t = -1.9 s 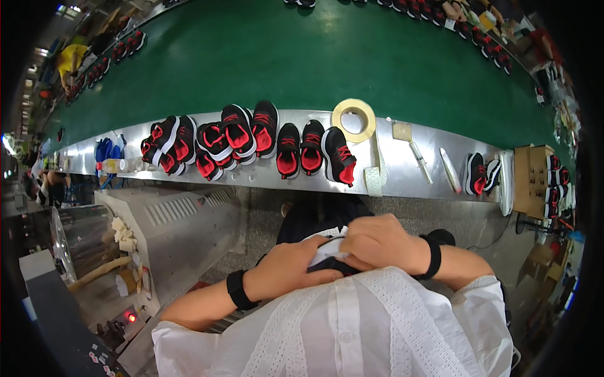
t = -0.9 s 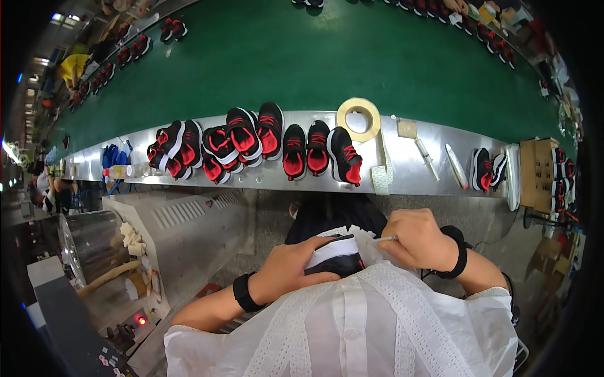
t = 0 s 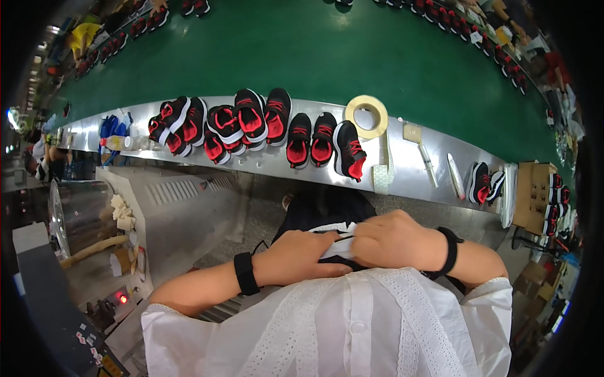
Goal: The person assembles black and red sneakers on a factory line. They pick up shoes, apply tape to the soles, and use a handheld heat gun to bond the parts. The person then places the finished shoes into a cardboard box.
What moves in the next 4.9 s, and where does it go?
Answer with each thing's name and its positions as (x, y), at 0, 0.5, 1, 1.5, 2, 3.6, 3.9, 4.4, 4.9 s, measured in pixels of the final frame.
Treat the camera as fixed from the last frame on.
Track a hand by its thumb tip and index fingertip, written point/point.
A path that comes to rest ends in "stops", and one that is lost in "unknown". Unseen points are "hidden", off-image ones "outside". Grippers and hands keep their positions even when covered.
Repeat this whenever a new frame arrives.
black and red sneaker: (338, 252) (331, 249) (341, 252) (331, 248) (328, 248) (324, 250) (324, 253) (326, 255) (307, 211)
small white cleaning pad: hidden hidden hidden (383, 232) hidden (380, 237) (362, 253) (372, 227) (379, 205)
left hand: (346, 273)/(331, 245) (350, 272)/(338, 240) (347, 272)/(335, 240) (336, 271)/(331, 227) (339, 271)/(338, 225) (328, 274)/(327, 228) (331, 280)/(334, 230) (335, 279)/(337, 235) (311, 242)/(306, 171)
right hand: (361, 259)/(372, 249) (359, 259)/(366, 252) (369, 257)/(376, 251) (375, 242)/(387, 232) (345, 252)/(360, 243) (373, 245)/(385, 237) (359, 262)/(373, 248) (340, 261)/(354, 253) (380, 214)/(395, 209)

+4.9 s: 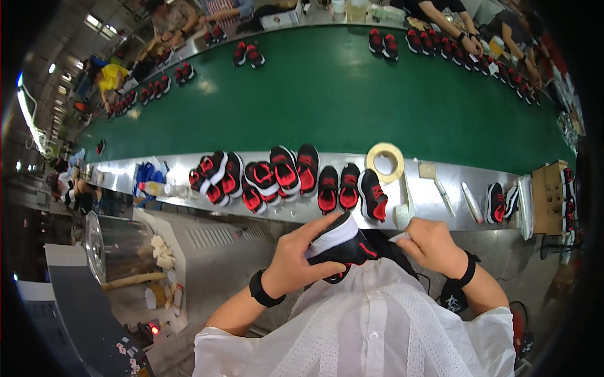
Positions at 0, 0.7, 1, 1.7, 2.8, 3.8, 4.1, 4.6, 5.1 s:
black and red sneaker: (340, 245) (370, 237) (380, 244) (381, 240) (378, 201) (379, 204) (398, 203) (406, 213) (399, 214)
small white cleaning pad: (399, 238) (416, 223) (430, 219) hidden (440, 194) (431, 199) stops
left hand: (344, 269)/(337, 214) (370, 259)/(373, 205) (378, 263)/(383, 212) (392, 256)/(380, 214) (391, 221)/(358, 179) (375, 207)/(350, 175) (383, 229)/(374, 178) (379, 241)/(378, 193) (366, 231)/(374, 198)
right hand: (400, 245)/(413, 239) (418, 228)/(415, 215) (430, 233)/(425, 224) (413, 244)/(413, 236) (434, 201)/(436, 205) (423, 208)/(421, 202) (409, 229)/(420, 189) (418, 237)/(431, 195) (416, 233)/(424, 201)

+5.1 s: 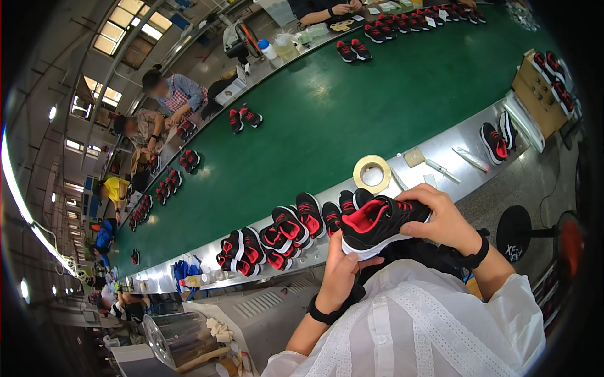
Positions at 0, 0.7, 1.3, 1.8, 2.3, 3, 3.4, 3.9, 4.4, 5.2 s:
black and red sneaker: (380, 224) (395, 235) (377, 261) (342, 272) (357, 279) (305, 252) (304, 250) (310, 289) (304, 299) (311, 301)
clear glue syringe: (442, 171) (442, 171) (442, 171) (442, 171) (426, 164) (429, 167) (407, 230) (372, 214) (355, 233) (334, 270)
left hand: (356, 252)/(355, 221) (377, 279)/(373, 240) (368, 243)/(367, 215) (321, 249)/(325, 239) (343, 259)/(344, 246) (273, 237)/(282, 231) (280, 232)/(290, 228) (298, 266)/(300, 243) (298, 278)/(299, 251) unknown
right hand: (404, 233)/(400, 200) (406, 231)/(396, 168) (378, 251)/(367, 220) (407, 215)/(409, 210) (433, 170)/(429, 160) (438, 169)/(431, 151) (412, 203)/(404, 199) (412, 234)/(393, 224) (418, 243)/(384, 248) (420, 306)/(389, 268)

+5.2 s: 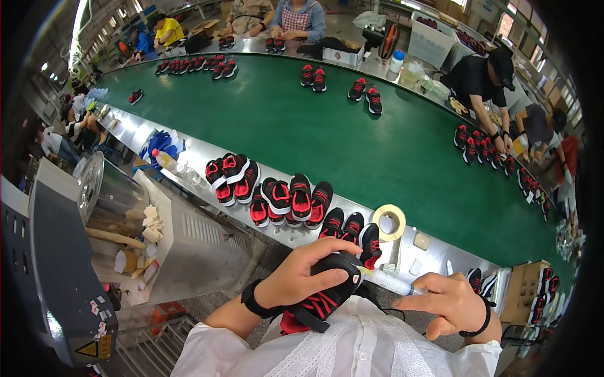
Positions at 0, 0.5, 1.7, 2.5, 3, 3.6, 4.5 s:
black and red sneaker: (321, 289) (324, 294) (327, 290) (315, 256) (339, 253) (427, 272) (445, 275)
black and red sneaker: (370, 245) (370, 245) (370, 245) (370, 245) (375, 239) (445, 272) (464, 285)
clear glue syringe: (390, 282) (393, 286) (395, 282) (420, 255) (417, 264) stops
right hand: (429, 346)/(402, 307) (416, 350)/(405, 310) (417, 343)/(409, 308) (411, 267)/(415, 264) (360, 266)/(359, 254) (418, 299)/(424, 291) (351, 248)/(360, 241)

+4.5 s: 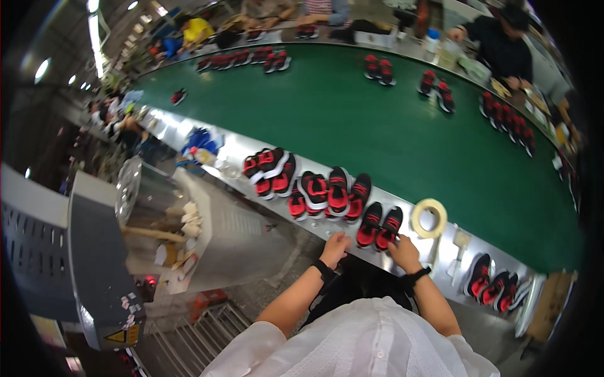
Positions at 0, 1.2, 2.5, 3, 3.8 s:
black and red sneaker: (256, 164) (373, 207) (419, 234) (338, 223) (368, 231)
black and red sneaker: (273, 163) (414, 208) (408, 222) (380, 222) (366, 215)
left hand: (348, 236)/(345, 234) (380, 255)/(382, 246) (390, 236)/(400, 211) (318, 236)/(330, 228) (346, 245)/(356, 235)
right hand: (389, 245)/(399, 236) (401, 237)/(415, 212) (413, 259)/(417, 230) (391, 246)/(392, 235) (372, 234)/(381, 226)

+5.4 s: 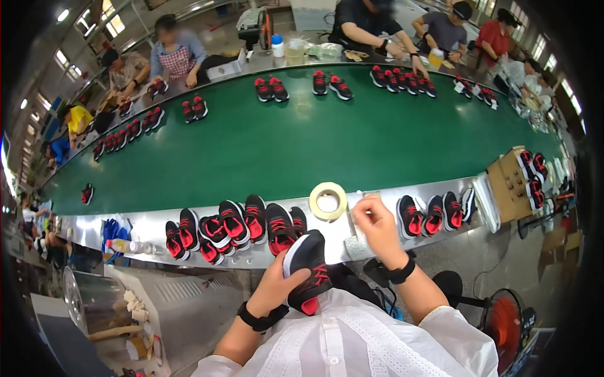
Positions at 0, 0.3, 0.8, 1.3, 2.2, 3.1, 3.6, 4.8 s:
black and red sneaker: (433, 216) (433, 216) (433, 216) (433, 216) (431, 216) (421, 216) stops
black and red sneaker: (307, 271) (281, 276) (288, 274) (303, 266) (333, 242) (292, 267) (187, 369) outside
white marker pen: hidden hidden hidden hidden hidden hidden (312, 242) (285, 304)
left hand: (309, 271)/(305, 247) (276, 273)/(273, 258) (283, 273)/(278, 258) (297, 261)/(291, 248) (330, 239)/(325, 223) (282, 265)/(279, 249) (176, 371)/(169, 356) outside/(148, 366)
right hand: (357, 214)/(357, 214) (370, 213)/(370, 216) (355, 200)/(356, 199) (352, 198)/(353, 197) (422, 229)/(428, 230) (441, 207)/(450, 202) (311, 255)/(307, 251) (287, 314)/(285, 310)

